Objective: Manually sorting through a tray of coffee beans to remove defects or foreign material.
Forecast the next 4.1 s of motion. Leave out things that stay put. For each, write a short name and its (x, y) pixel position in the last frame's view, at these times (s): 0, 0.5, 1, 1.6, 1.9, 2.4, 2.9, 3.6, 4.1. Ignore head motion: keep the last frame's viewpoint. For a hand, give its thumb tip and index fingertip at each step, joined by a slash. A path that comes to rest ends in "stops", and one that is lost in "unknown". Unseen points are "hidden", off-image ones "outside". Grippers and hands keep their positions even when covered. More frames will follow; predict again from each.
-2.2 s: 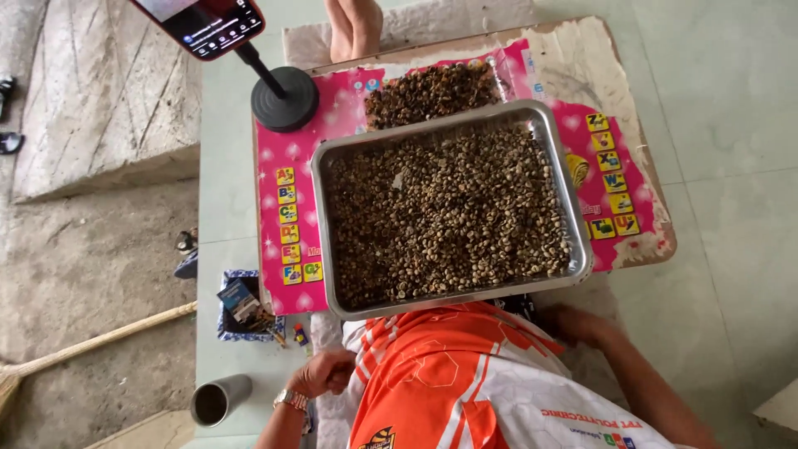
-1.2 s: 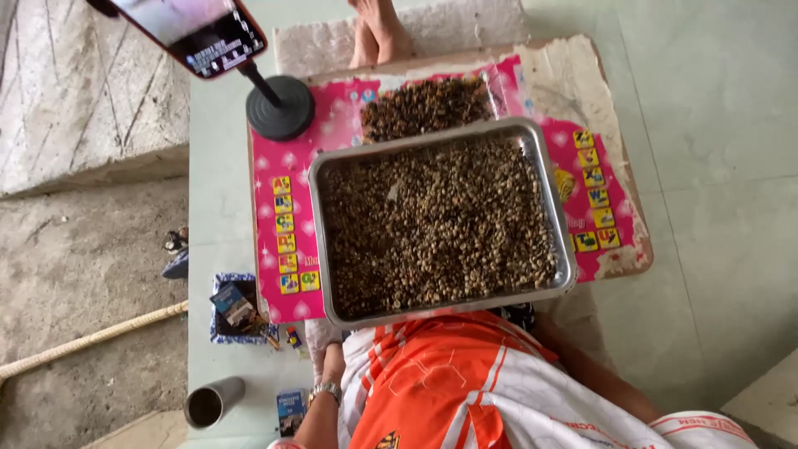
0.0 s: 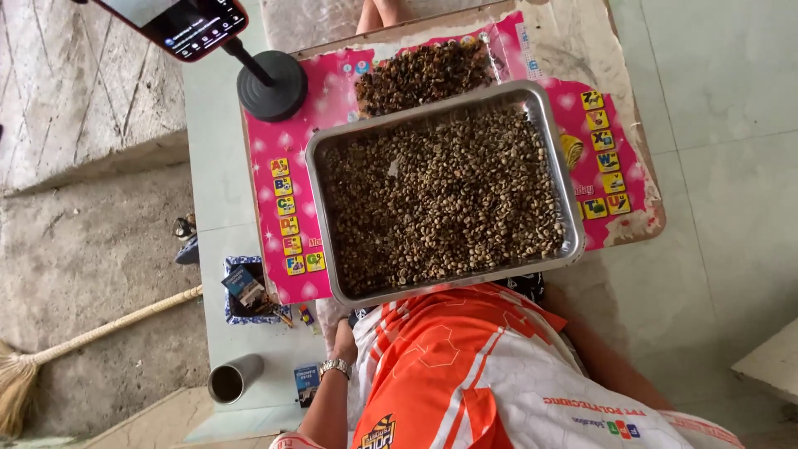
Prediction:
left hand: (345, 318)/(351, 319) (349, 320)/(353, 321) (345, 321)/(352, 320) (353, 318)/(355, 315) (347, 324)/(358, 321) (349, 329)/(350, 322) (341, 337)/(340, 337) (370, 283)/(376, 291) (403, 219)/(414, 214)
right hand: (533, 296)/(539, 299) (532, 295)/(545, 300) (537, 298)/(537, 282) (539, 294)/(540, 272) (538, 297)/(538, 278) (538, 292)/(539, 278) (548, 300)/(549, 298) (534, 255)/(543, 255) (505, 194)/(494, 185)

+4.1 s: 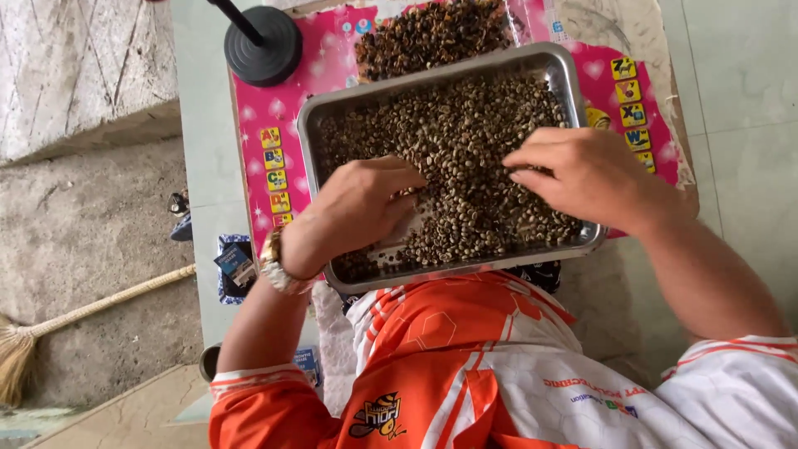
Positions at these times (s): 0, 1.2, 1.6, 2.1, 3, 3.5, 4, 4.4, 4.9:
left hand: (408, 199)/(420, 194) (381, 170)/(383, 169) (424, 146)/(423, 141) (387, 143)/(392, 147) (382, 151)/(391, 137) (415, 235)/(413, 221) (405, 156)/(401, 151) (389, 97)/(395, 99) (398, 149)/(403, 141)
right hand: (518, 174)/(507, 164) (466, 172)/(466, 175) (484, 169)/(485, 168) (477, 122)/(475, 123) (476, 94)/(466, 89) (476, 207)/(471, 197) (460, 128)/(455, 120) (473, 133)/(473, 135) (469, 50)/(455, 41)

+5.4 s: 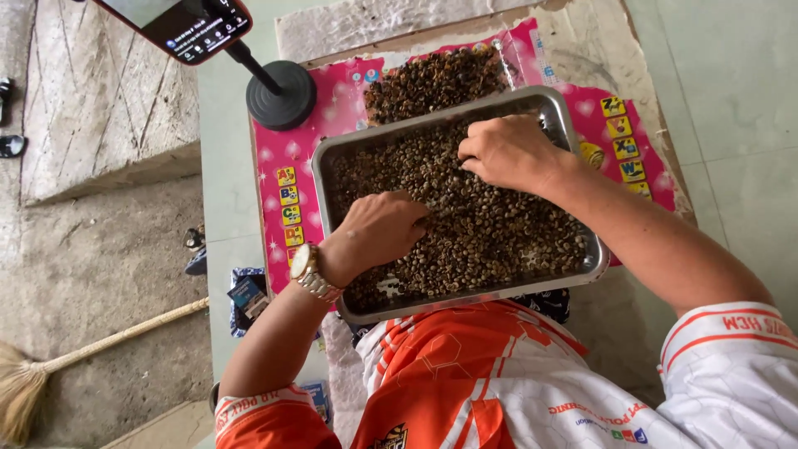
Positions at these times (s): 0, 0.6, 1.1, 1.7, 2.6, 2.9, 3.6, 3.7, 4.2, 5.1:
unroasted coffee beans: (455, 211) (455, 205) (458, 199) (456, 200) (452, 195) (450, 197) (444, 199) (446, 200) (447, 205) (446, 210)
left hand: (419, 224)/(423, 214) (432, 144)/(442, 139) (395, 180)/(404, 187) (430, 131)/(425, 137) (392, 159)/(403, 163) (423, 154)/(425, 151) (377, 167)/(385, 156) (389, 174)/(394, 163) (371, 168)/(371, 170) (387, 176)/(387, 181)
right hand: (469, 160)/(468, 159) (484, 143)/(489, 141) (471, 129)/(473, 137) (494, 139)/(486, 138) (492, 183)/(485, 172) (516, 199)/(512, 183) (418, 157)/(418, 155) (410, 155)/(409, 154) (428, 164)/(426, 159) (452, 109)/(454, 114)

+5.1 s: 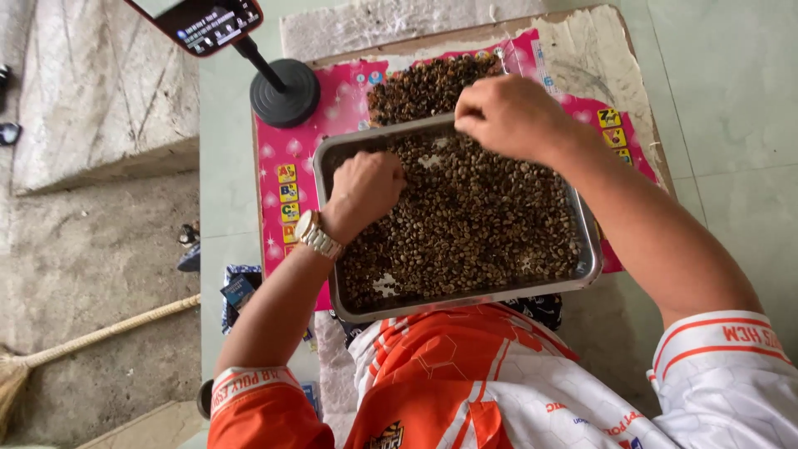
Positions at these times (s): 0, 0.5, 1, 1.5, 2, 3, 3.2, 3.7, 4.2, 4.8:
unroasted coffee beans: (454, 216) (460, 208) (462, 212) (461, 210) (458, 201) (461, 203) (458, 207) (454, 202) stops
left hand: (396, 180)/(396, 184) (397, 55)/(406, 65) (428, 208)/(442, 177) (437, 253)/(432, 235) (406, 261)/(409, 235) (434, 287)/(438, 269) (440, 288)/(441, 265) (424, 267)/(425, 245) (433, 254)/(432, 242) (419, 229)/(421, 228)
right hand: (465, 116)/(466, 122) (490, 115)/(470, 91) (497, 205)/(500, 198) (521, 159)/(524, 160) (468, 121)/(476, 137) (559, 225)/(561, 211) (495, 214)/(480, 205) (496, 242)/(497, 241) (515, 217)/(513, 214) (567, 208)/(553, 201)

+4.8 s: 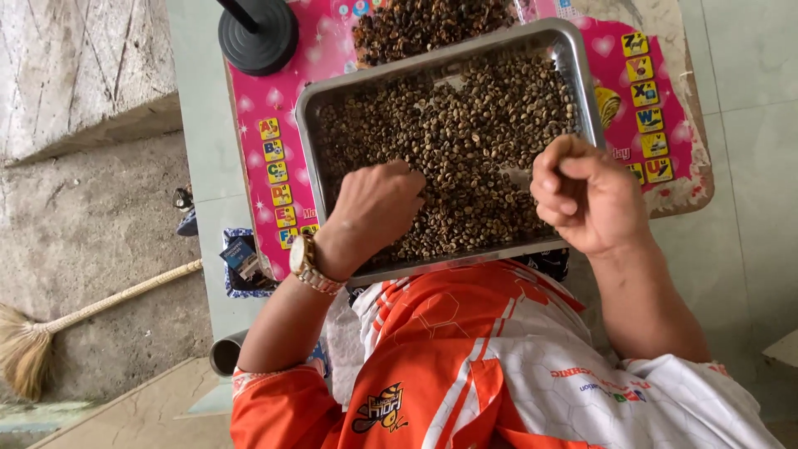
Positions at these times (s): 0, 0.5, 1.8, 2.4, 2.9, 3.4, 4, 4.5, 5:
left hand: (410, 194)/(412, 194) (397, 220)/(398, 212) (364, 137)/(366, 130) (356, 136)/(359, 136) (335, 165)/(335, 148) outside/(385, 40) (373, 171)/(368, 148) (399, 143)/(405, 139) (416, 130)/(417, 123)
right hand: (567, 167)/(552, 159) (472, 139)/(471, 135) (490, 146)/(492, 144) (404, 194)/(410, 185) (432, 174)/(417, 157) outside (506, 152)/(502, 132) (499, 168)/(498, 151) (495, 138)/(497, 125)

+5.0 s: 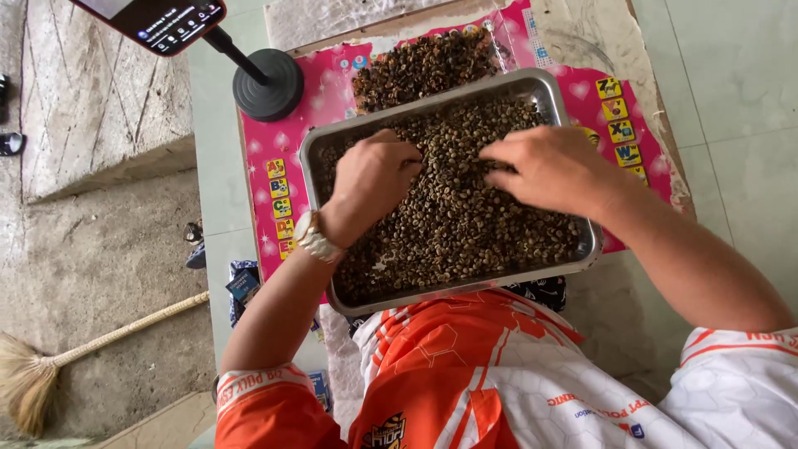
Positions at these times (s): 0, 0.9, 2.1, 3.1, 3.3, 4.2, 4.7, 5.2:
unroasted coffee beans: (448, 197) (443, 197) (456, 195) (461, 212) (462, 207) (468, 211) (458, 208) (457, 203)
left hand: (415, 167)/(417, 161) (308, 184)/(322, 182) (396, 59)/(405, 41) (425, 292)/(422, 270) (424, 296)/(423, 276) (469, 287)/(462, 265) (443, 292)/(438, 282) (442, 301)/(438, 289)
right hand: (491, 176)/(493, 163) (426, 150)/(428, 156) (457, 66)/(443, 54) (458, 233)/(434, 211) (471, 278)/(452, 258) (485, 265)/(482, 265) (504, 264)/(499, 249) (491, 293)/(498, 277)

